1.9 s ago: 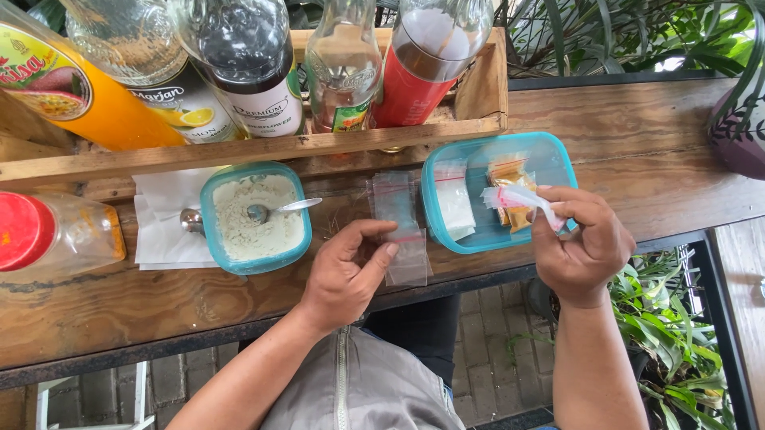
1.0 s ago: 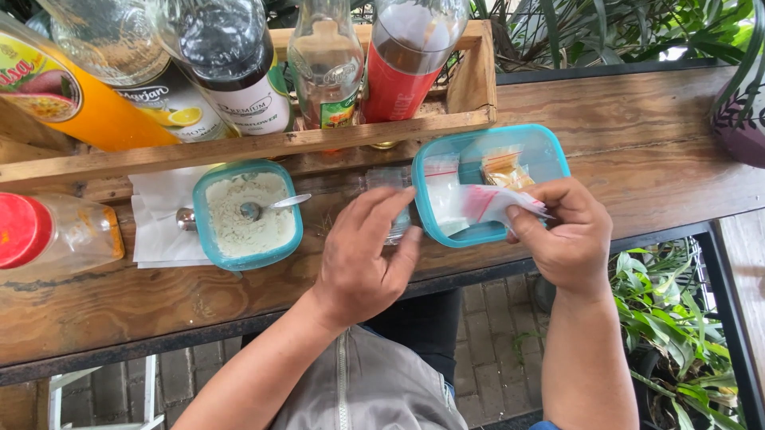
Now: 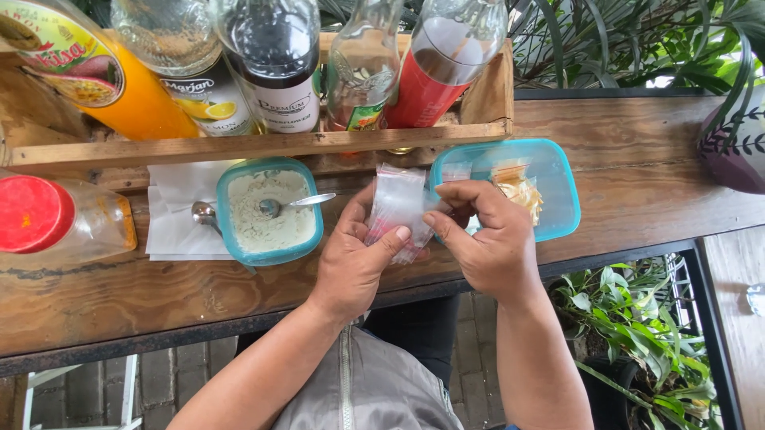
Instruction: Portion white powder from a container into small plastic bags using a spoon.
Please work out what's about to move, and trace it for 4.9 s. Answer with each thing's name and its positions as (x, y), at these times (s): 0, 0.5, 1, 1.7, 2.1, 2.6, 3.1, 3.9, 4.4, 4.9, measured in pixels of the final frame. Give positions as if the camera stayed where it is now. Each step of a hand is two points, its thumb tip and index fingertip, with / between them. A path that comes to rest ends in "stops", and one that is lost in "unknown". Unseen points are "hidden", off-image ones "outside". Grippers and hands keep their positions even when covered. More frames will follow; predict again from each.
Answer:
bunch of small clear zip bags: (399, 213) (395, 218) (398, 221) (387, 216) (384, 227) (276, 218) (290, 217) (320, 206) (334, 218) (375, 220)
small clear zip bag with red seal: hidden hidden hidden (468, 230) (469, 217) (401, 210) (392, 218) (397, 213) (398, 227) (395, 175)
left hand: (408, 230)/(393, 185) (383, 218)/(391, 200) (396, 227)/(396, 212) (400, 229)/(399, 215) (392, 250)/(395, 239) (315, 250)/(298, 228) (325, 244)/(308, 228) (332, 231)/(345, 224) (348, 247)/(350, 229) (378, 249)/(382, 229)
right hand: (428, 212)/(440, 190) (432, 195)/(425, 192) (426, 204)/(417, 189) (497, 202)/(497, 194) (488, 189)/(486, 185) (417, 194)/(406, 190) (408, 193)/(409, 200) (424, 206)/(427, 207) (403, 191)/(414, 199) (429, 170)/(412, 158)

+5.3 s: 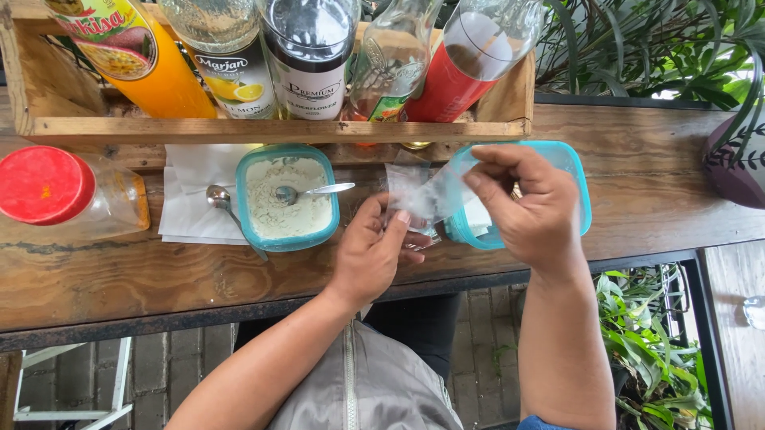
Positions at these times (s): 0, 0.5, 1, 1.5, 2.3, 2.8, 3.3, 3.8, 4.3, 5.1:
small metal spoon: (311, 192) (311, 192) (311, 192) (311, 192) (311, 192) (311, 192) (311, 192) (311, 192) (323, 203) (322, 207)
bunch of small clear zip bags: (409, 198) (394, 186) stops
small clear zip bag with red seal: (440, 193) (466, 198) (397, 235) (346, 234) (322, 239) (308, 225) (296, 230) (243, 213) (259, 202) (245, 216)
left hand: (402, 214)/(408, 199) (418, 262)/(382, 190) (413, 242)/(397, 236) (343, 222)/(344, 227) (310, 237)/(326, 234) (316, 249)/(298, 197) (318, 243)/(293, 199) (284, 225)/(249, 175) (291, 212)/(270, 172) (280, 224)/(253, 183)
right hand: (471, 175)/(475, 154) (504, 182)/(514, 160) (414, 223)/(407, 208) (397, 218)/(393, 195) (336, 257)/(330, 233) (333, 237)/(333, 235) (316, 238)/(315, 236) (401, 196)/(405, 190) (349, 198)/(364, 215) (368, 198)/(372, 213)

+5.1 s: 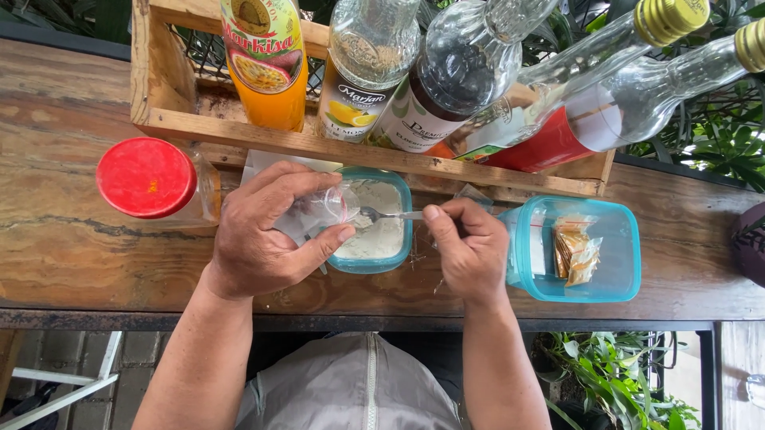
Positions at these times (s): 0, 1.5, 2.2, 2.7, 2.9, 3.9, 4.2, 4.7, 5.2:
small metal spoon: (392, 215) (384, 225) (418, 210) (395, 211) (392, 211) (412, 211) (385, 217) (430, 207) (402, 208)
small clear zip bag with red seal: (319, 211) (339, 219) (325, 218) (319, 216) (328, 217) (343, 222) (339, 222) (337, 216) (330, 212)
left hand: (352, 225)/(337, 181) (368, 237)/(353, 192) (356, 238)/(343, 186) (344, 240)/(333, 184) (355, 239)/(341, 186) (373, 238)/(360, 194) (371, 237)/(357, 190) (369, 233)/(351, 184) (360, 226)/(341, 178)
right hand: (430, 212)/(430, 227) (416, 243)/(420, 237) (463, 221)/(464, 238) (420, 215)/(424, 232) (421, 208)/(425, 228) (469, 204)/(466, 218) (419, 230)/(423, 238) (490, 221)/(485, 239) (430, 212)/(434, 235)

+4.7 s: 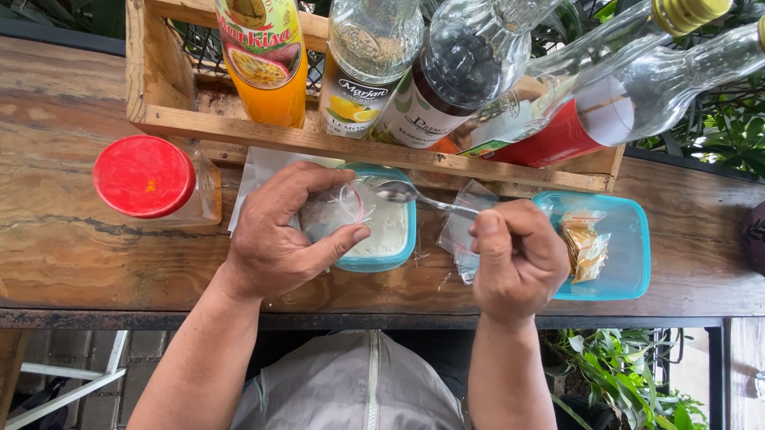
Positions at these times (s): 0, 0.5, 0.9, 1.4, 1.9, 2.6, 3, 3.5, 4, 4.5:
small metal spoon: (427, 202) (399, 202) (392, 202) (432, 203) (407, 203) (390, 215) (405, 207) (424, 208) (410, 213) (417, 209)
right hand: (490, 215)/(485, 233) (429, 206)/(433, 230) (422, 197)/(426, 216) (490, 199)/(488, 213) (464, 196)/(463, 211) (429, 238)/(435, 232) (460, 231)/(463, 236) (453, 220)/(458, 229) (443, 210)/(445, 231) (461, 204)/(463, 223)

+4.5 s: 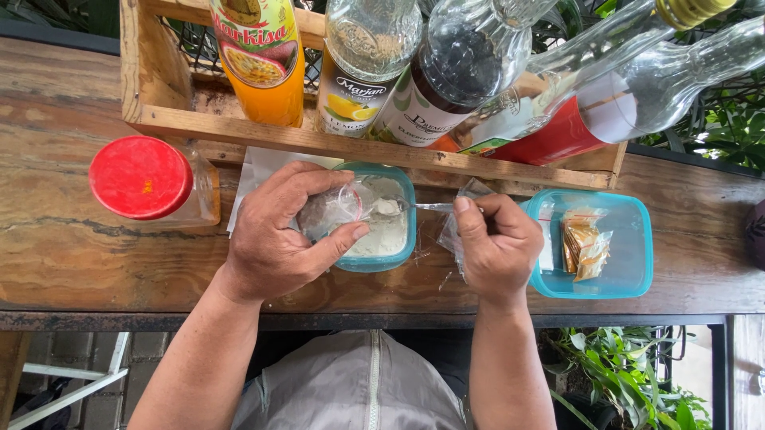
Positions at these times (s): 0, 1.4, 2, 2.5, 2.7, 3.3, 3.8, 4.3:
small metal spoon: (417, 207) (392, 205) (403, 204) (403, 204) (391, 208) (395, 206) hidden hidden
small clear zip bag with red seal: (332, 211) (335, 210) (333, 210) (283, 195) (278, 197) (318, 201) (340, 210) (334, 210)
left hand: (365, 224)/(347, 180) (365, 227)/(344, 176) (364, 224)/(346, 178) (267, 197)/(306, 162) (250, 185)/(308, 162) (288, 194)/(339, 172) (325, 213)/(347, 201) (353, 219)/(354, 219)
right hand: (462, 201)/(464, 220) (439, 232)/(445, 223) (449, 231)/(456, 222) (445, 203)/(446, 215) (432, 200)/(431, 212) (422, 215)/(432, 195) (371, 199)/(377, 209) (359, 208)/(366, 223)

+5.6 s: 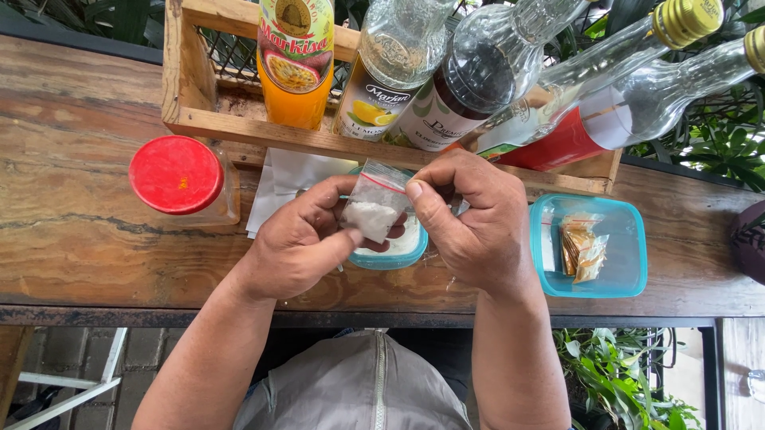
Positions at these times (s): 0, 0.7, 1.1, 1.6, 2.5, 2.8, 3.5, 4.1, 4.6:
small clear zip bag with red seal: (378, 202) (371, 203) (375, 202) (378, 201) (362, 214) (365, 226) (363, 214) (380, 221) (606, 243)
left hand: (365, 231)/(379, 185) (361, 213)/(375, 207) (351, 205)/(380, 199) (352, 225)/(371, 176) (362, 225)/(367, 211) (359, 217)/(359, 221) (372, 220)/(365, 220) (358, 224)/(359, 208) (341, 225)/(347, 190)
right hand: (414, 185)/(417, 193) (405, 189)/(408, 200) (411, 187)/(412, 194) (415, 184)/(417, 193) (382, 205)/(386, 214) (372, 214)/(377, 225) (382, 209)/(386, 215) (410, 216)/(410, 219) (639, 235)/(649, 229)

